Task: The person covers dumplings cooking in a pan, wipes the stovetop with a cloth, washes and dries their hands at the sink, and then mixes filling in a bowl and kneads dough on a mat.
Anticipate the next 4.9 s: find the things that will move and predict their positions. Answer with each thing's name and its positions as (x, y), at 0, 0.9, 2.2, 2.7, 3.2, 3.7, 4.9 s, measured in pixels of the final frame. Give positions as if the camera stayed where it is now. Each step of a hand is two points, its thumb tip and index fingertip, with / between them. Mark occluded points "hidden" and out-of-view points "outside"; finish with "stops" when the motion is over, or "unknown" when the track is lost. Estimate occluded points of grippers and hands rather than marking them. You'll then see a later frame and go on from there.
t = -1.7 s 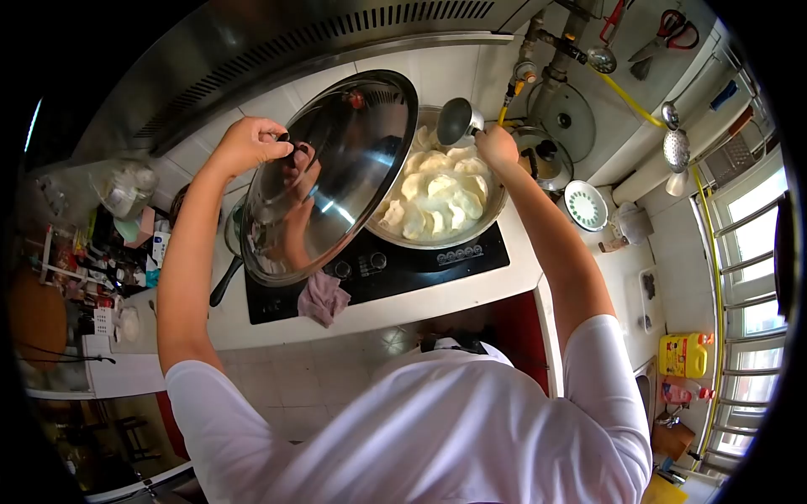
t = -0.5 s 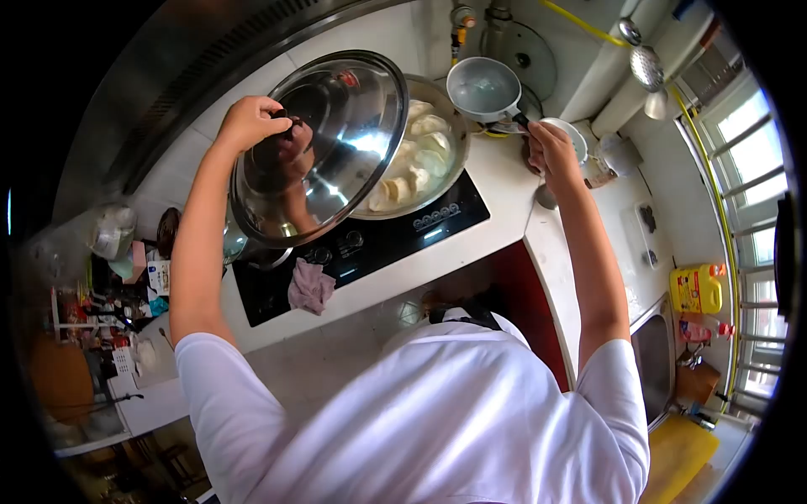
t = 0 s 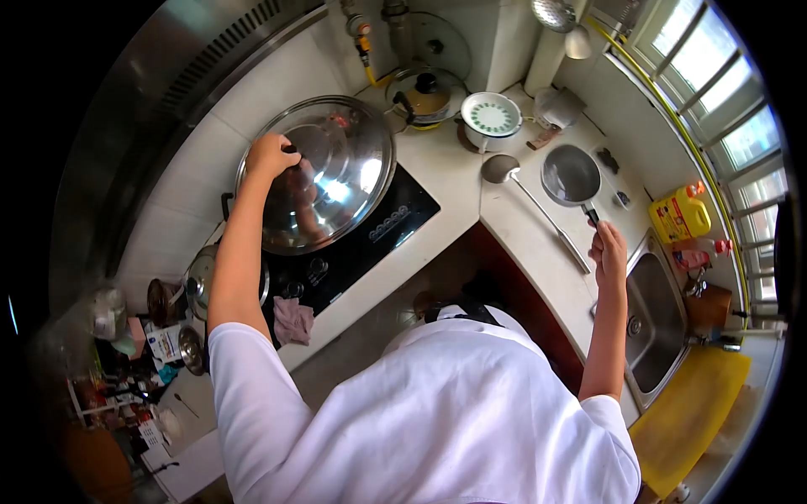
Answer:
large steel lid with black knob: (317, 171) (323, 166) (325, 168) (325, 170) (326, 173) (326, 174) (289, 163)
small metal saucepan with black handle: (571, 176) (604, 228) stops
left hand: (296, 157)/(285, 147) (298, 149)/(287, 141) (206, 201)/(202, 201) (207, 206)/(203, 205) (212, 205)/(210, 203) (215, 194)/(213, 194) (267, 154)/(267, 143)
right hand: (601, 221)/(591, 223) (596, 262)/(590, 264) (406, 107)/(405, 91) (410, 109)/(407, 97) (413, 119)/(413, 113) (413, 128)/(416, 115) (507, 222)/(510, 206)

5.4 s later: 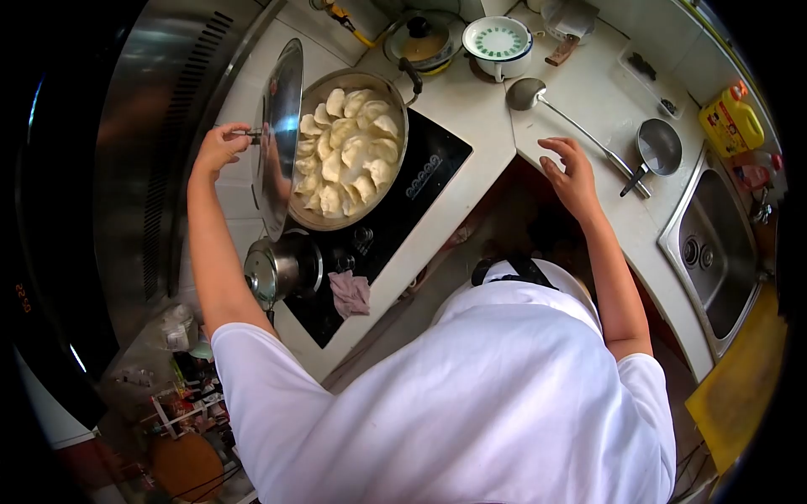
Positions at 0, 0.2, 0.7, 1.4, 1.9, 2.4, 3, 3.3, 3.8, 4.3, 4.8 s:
large steel lid with black knob: (279, 139) (281, 139) (322, 146) (343, 148) stops
left hand: (248, 139)/(248, 128) (248, 137)/(249, 126) (288, 143)/(286, 130) (313, 145)/(308, 130) (302, 130)/(289, 118) (417, 284)/(416, 282) (255, 215)/(254, 217) (259, 196)/(256, 200) stops
right hand: (544, 158)/(542, 143) (544, 160)/(543, 146) (535, 162)/(532, 149) (543, 169)/(540, 158) (518, 175)/(514, 165) (434, 92)/(435, 77) (409, 74)/(415, 67) stops

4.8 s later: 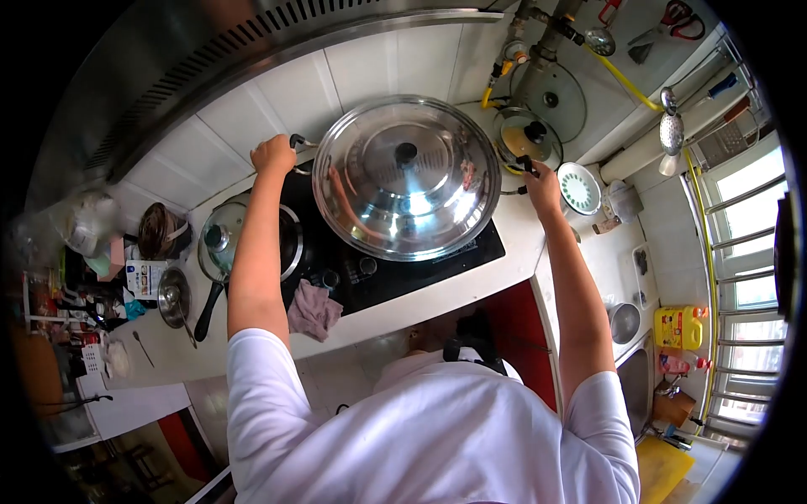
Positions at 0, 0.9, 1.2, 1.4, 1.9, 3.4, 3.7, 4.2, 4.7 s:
pinkish-purple cloth: (314, 310) (314, 310) (314, 310) (314, 310) (314, 310) (329, 304) (361, 296) (397, 297) (405, 293)
left hand: (292, 151)/(282, 150) (292, 153)/(283, 155) (291, 156)/(282, 158) (289, 154)/(281, 157) (289, 154)/(279, 157) (341, 314)/(332, 302) (368, 305)/(364, 295) (397, 310)/(397, 299) (410, 306)/(409, 293)
right hand: (525, 171)/(528, 163) (524, 153)/(521, 175) (523, 151)/(522, 172) (521, 151)/(519, 172) (518, 151)/(516, 169) (521, 167)/(521, 178) (535, 221)/(528, 217) (546, 273)/(540, 269) (521, 262)/(515, 256)

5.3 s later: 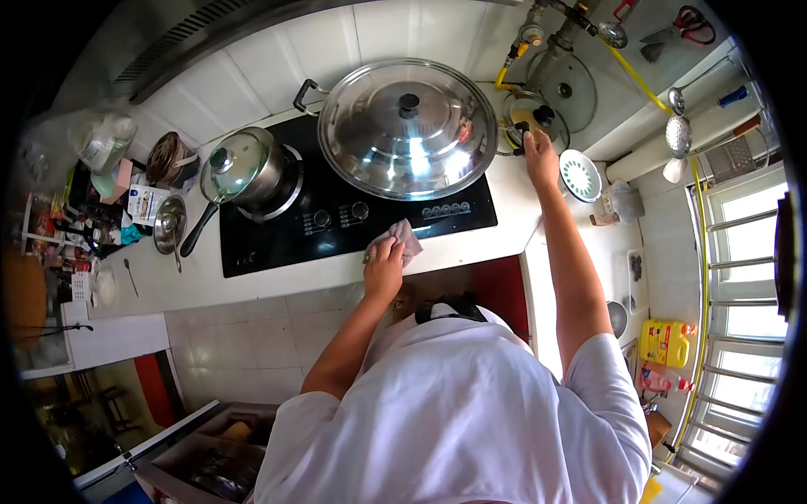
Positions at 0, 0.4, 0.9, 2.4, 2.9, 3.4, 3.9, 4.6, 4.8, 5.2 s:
pinkish-purple cloth: (397, 243) (394, 243) (393, 245) (237, 240) (290, 209) (352, 252) (413, 236) (491, 195) (503, 227) (533, 245)
left hand: (401, 261)/(403, 244) (398, 258)/(401, 245) (399, 258)/(401, 244) (238, 248)/(233, 239) (290, 225)/(290, 208) (350, 272)/(355, 255) (414, 254)/(418, 238) (503, 223)/(502, 200) (502, 259)/(514, 241) (525, 256)/(538, 251)
right hand: (528, 134)/(534, 134) (526, 126)/(527, 135) (525, 125)/(527, 133) (513, 230)/(509, 221) (510, 243)/(507, 237) (521, 256)/(517, 251) (529, 257)/(523, 252) (567, 308)/(563, 303) (575, 315)/(573, 307) (563, 319)/(563, 313)

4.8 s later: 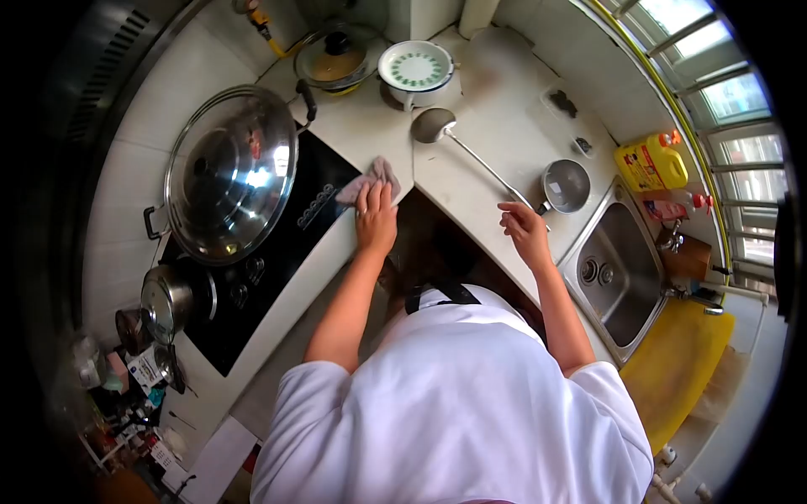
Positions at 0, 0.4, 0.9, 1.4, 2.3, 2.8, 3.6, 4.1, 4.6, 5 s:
pinkish-purple cloth: (371, 181) (409, 176) (355, 232) (274, 321) (274, 305) (317, 265) stops
left hand: (395, 209)/(390, 186) (411, 192)/(420, 177) (360, 246)/(362, 244) (279, 333)/(277, 329) (285, 319)/(277, 313) (321, 285)/(323, 279) (341, 294)/(340, 282) stops
right hand: (505, 216)/(500, 208) (499, 226)/(496, 218) (464, 225)/(456, 218) (407, 238)/(400, 234) (353, 272)/(348, 268) (368, 297)/(363, 292) (404, 363)/(403, 359) (391, 368)/(391, 364) (384, 366)/(383, 363) (386, 354)/(385, 350)

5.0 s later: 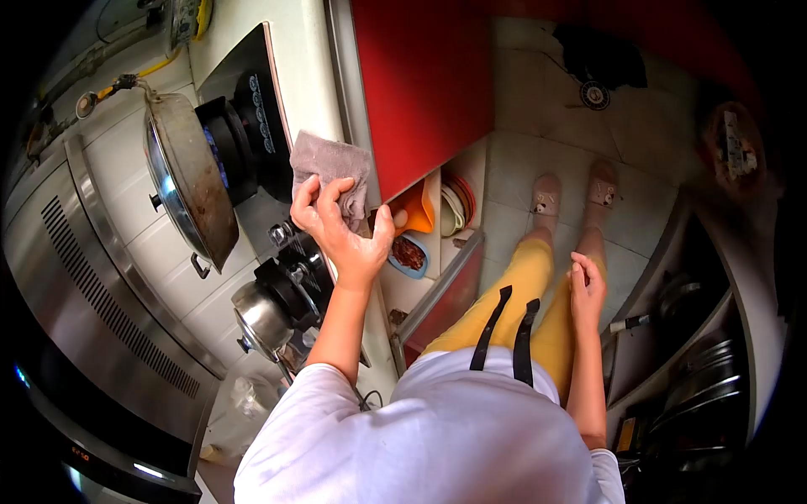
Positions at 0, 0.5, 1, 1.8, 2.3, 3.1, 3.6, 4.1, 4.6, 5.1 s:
pinkish-purple cloth: (332, 175) (331, 175) (327, 183) (327, 183) (327, 183) (327, 183) (327, 183) (327, 183) (327, 183) (324, 123)
left hand: (380, 207)/(347, 183) (374, 207)/(343, 183) (281, 238)/(258, 234) (283, 235)/(266, 235) (279, 234)/(263, 233) (278, 232)/(263, 233) (278, 231)/(262, 236) (279, 231)/(263, 235) (281, 241)/(254, 238) (339, 139)/(282, 122)
right hand: (576, 264)/(574, 256) (569, 255)/(566, 247) (548, 243)/(546, 235) (549, 245)/(548, 237) (548, 244)/(547, 236) (548, 244)/(547, 236) (547, 244)/(546, 236) (547, 243)/(546, 235) (557, 246)/(555, 240) (608, 297)/(607, 287)

